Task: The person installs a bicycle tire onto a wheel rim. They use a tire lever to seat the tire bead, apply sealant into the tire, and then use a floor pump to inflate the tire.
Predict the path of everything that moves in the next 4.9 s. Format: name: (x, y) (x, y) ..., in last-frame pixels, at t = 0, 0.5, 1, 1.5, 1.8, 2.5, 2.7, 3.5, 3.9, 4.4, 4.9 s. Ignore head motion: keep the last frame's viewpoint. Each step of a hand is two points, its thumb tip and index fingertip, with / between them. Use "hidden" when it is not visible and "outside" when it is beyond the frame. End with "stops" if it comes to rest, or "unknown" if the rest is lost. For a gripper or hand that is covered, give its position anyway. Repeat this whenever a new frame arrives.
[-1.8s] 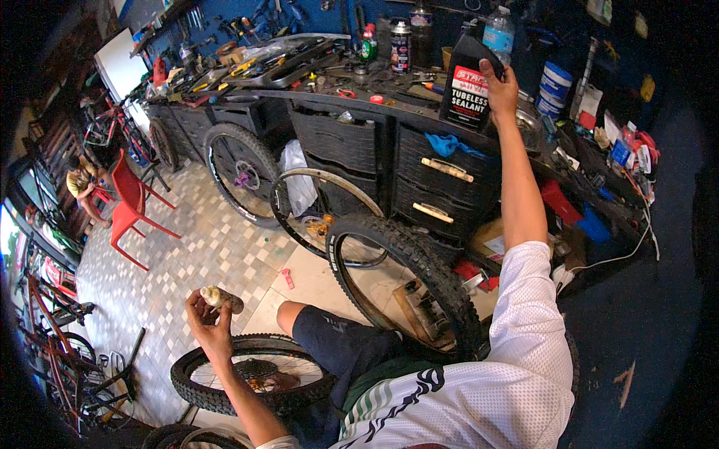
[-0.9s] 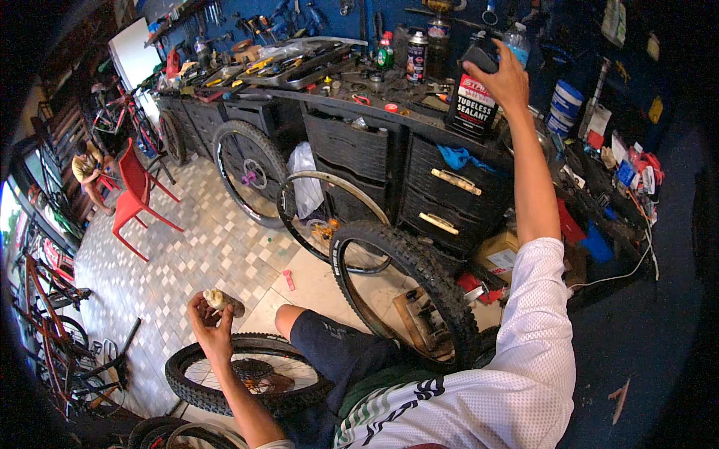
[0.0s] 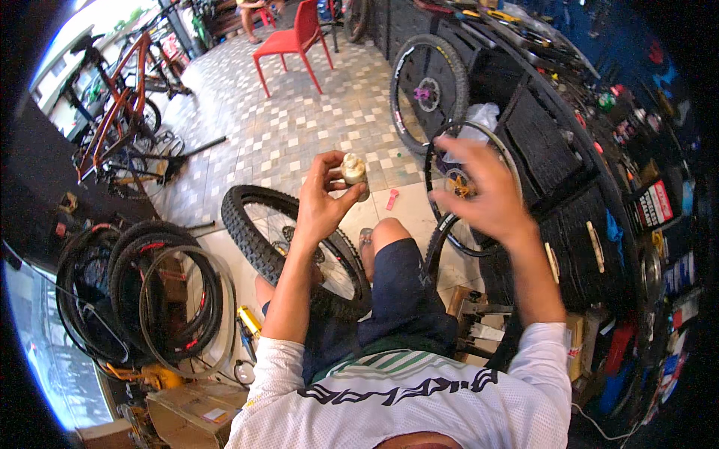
small sealant applicator bottle: (355, 175) (323, 177) (339, 183) (347, 222) (336, 243) (334, 246) (335, 249) (334, 248) (335, 246) (326, 234) (338, 255)
bicycle wheel with knobby tire and cassette: (297, 251) (297, 251) (307, 238) (304, 234) (293, 243) (291, 246) stops
left hand: (363, 185)/(345, 156) (272, 195)/(247, 177) (275, 207)/(268, 202) (293, 217)/(269, 214) (279, 239)/(252, 245) (276, 243)/(251, 249) (275, 248)/(249, 253) (273, 239)/(247, 245) (272, 244)/(246, 249) (271, 245)/(246, 252) (273, 238)/(248, 248)
right hand: (447, 189)/(453, 137) (320, 195)/(324, 169) (333, 193)/(340, 180) (342, 228)/(348, 218) (334, 250)/(342, 244) (330, 254)/(343, 257) (332, 258)/(346, 261) (331, 255)/(344, 259) (329, 250)/(343, 254) (322, 238)/(336, 246) (333, 256)/(347, 261)

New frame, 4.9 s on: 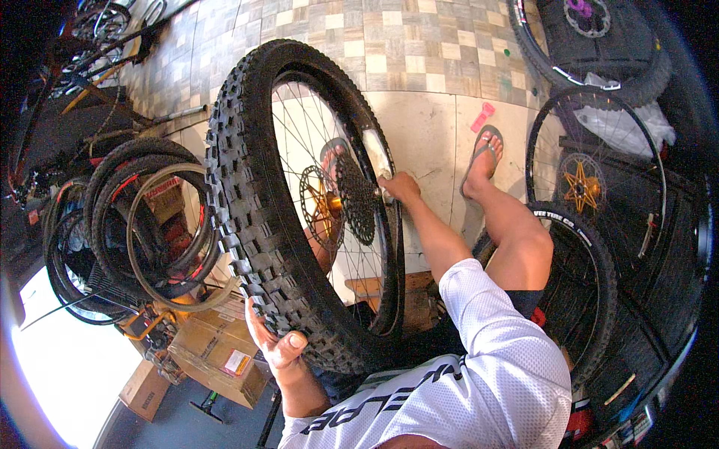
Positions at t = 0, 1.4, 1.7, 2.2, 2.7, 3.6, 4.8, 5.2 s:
small sealant applicator bottle: (384, 176) (388, 183) (389, 188) (357, 125) (362, 131) (460, 218) (596, 438) hidden
bicycle wheel with knobby tire and cassette: (313, 204) (316, 203) (315, 204) (310, 201) (308, 199) (353, 279) (368, 244) (361, 264)
left hand: (295, 336)/(246, 281) (294, 331)/(249, 278) (298, 332)/(249, 278) (299, 339)/(249, 282) (299, 338)/(252, 278) (325, 285)/(278, 216) (321, 217)/(273, 158) (363, 235)/(278, 169)
right hand: (378, 180)/(394, 185) (382, 192)/(395, 191) (383, 195)/(398, 195) (352, 134)/(368, 127) (355, 140)/(371, 136) (446, 233)/(478, 204) (597, 436)/(596, 441) unknown

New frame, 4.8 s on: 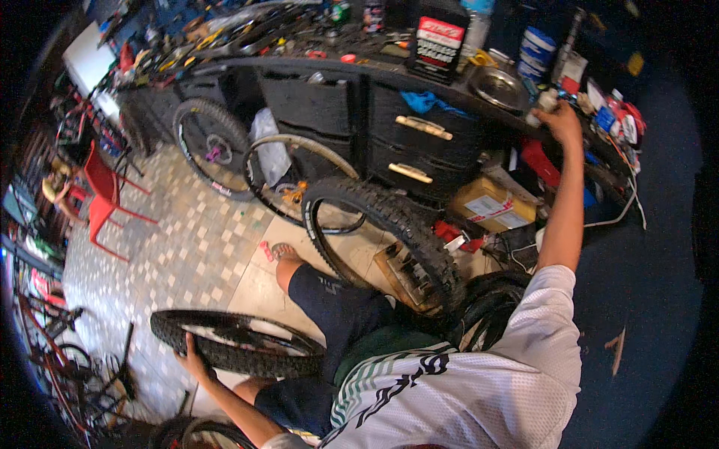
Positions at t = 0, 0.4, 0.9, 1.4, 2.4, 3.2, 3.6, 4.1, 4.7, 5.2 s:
bicycle wheel with knobby tire and cassette: (238, 342) (232, 347) (218, 355) (214, 349) (188, 340) (117, 344) (98, 344) (104, 357) (154, 351) (154, 365)
left hand: (188, 335)/(177, 340) (191, 324)/(178, 339) (184, 343)/(161, 364) (163, 357)/(166, 360) (142, 364)/(142, 365) unknown
right hand: (535, 109)/(550, 105) (524, 101)/(541, 83) (260, 397)/(235, 357) (289, 336)/(306, 357) (273, 328)/(270, 331) (227, 323)/(225, 338) (216, 302)/(204, 317) (198, 259)/(193, 275) (214, 167)/(208, 164) (189, 162)/(180, 137)

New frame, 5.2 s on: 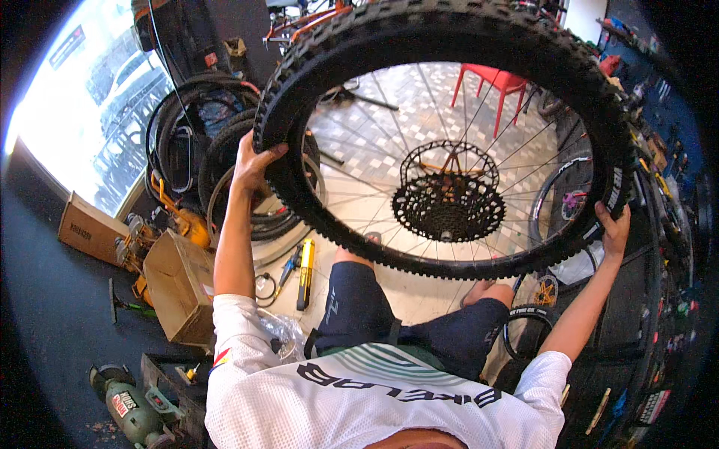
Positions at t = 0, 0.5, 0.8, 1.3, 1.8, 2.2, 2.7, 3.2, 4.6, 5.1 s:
bicycle wheel with knobby tire and cassette: (447, 168) (449, 172) (459, 166) (456, 164) (448, 168) (458, 177) (444, 170) (432, 172) hidden (507, 129)
left hand: (287, 148)/(285, 131) (267, 141)/(252, 106) (271, 110)/(269, 100) (269, 112)/(267, 81) (325, 79)/(318, 73) (360, 80)/(353, 67) (405, 62)/(374, 58) (390, 86)/(394, 36) (369, 219)/(376, 203) (345, 198)/(365, 185)
right hand: (598, 207)/(610, 190) (594, 190)/(603, 161) (596, 177)/(615, 150) (588, 161)/(591, 135) (587, 162)/(607, 122) (462, 69)/(481, 35) (441, 53)/(448, 30) (460, 53)/(469, 44) unknown

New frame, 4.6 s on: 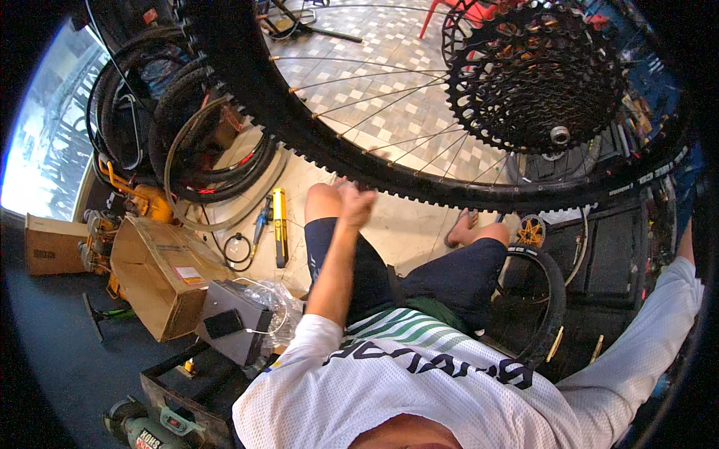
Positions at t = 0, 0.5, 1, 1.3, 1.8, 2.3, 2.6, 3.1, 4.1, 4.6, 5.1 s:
bicycle wheel with knobby tire and cassette: hidden (523, 73) (496, 96) (471, 107) (497, 116) (483, 123) (482, 119) (463, 127) (351, 136) (353, 142) (346, 144)
left hand: (358, 170)/(362, 148) (326, 148)/(349, 128) (292, 130)/(292, 117) (268, 157)/(258, 115) outside outside outside outside (327, 57)/(311, 57) (310, 62)/(295, 67) (313, 65)/(294, 65)

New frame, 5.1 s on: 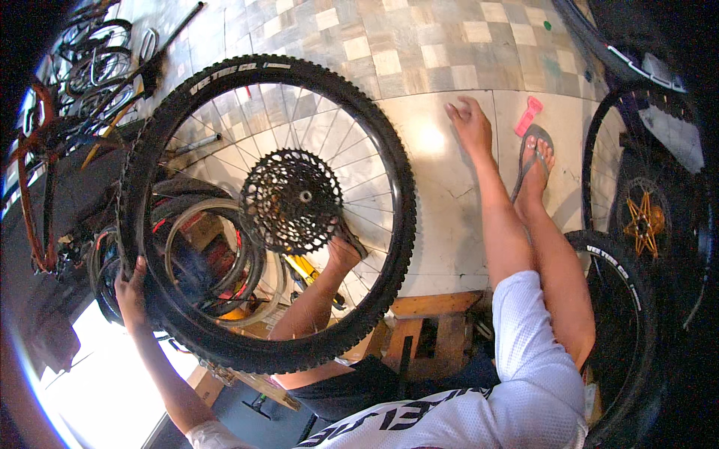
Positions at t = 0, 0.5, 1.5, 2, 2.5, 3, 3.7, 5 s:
bicycle wheel with knobby tire and cassette: (277, 207) (290, 196) (302, 195) (304, 191) (304, 198) (299, 308) (345, 348) (373, 315)
pink tire lever: (528, 116) (528, 116) (528, 116) (528, 116) (528, 102) (480, 116) (378, 381) (393, 319)
left hand: (139, 261)/(138, 261) (175, 335)/(153, 322) (174, 345)/(143, 332) (184, 349)/(154, 335) (190, 332)/(160, 309) (216, 308)/(196, 289) (288, 349)/(263, 323) (356, 294)/(323, 266)
right hand: (440, 110)/(457, 100) (362, 58)/(352, 38) (404, 85)/(395, 83) (415, 83)/(405, 79) (517, 102)/(538, 97) (487, 89)/(481, 86) (376, 380)/(382, 355) (425, 311)/(440, 301)

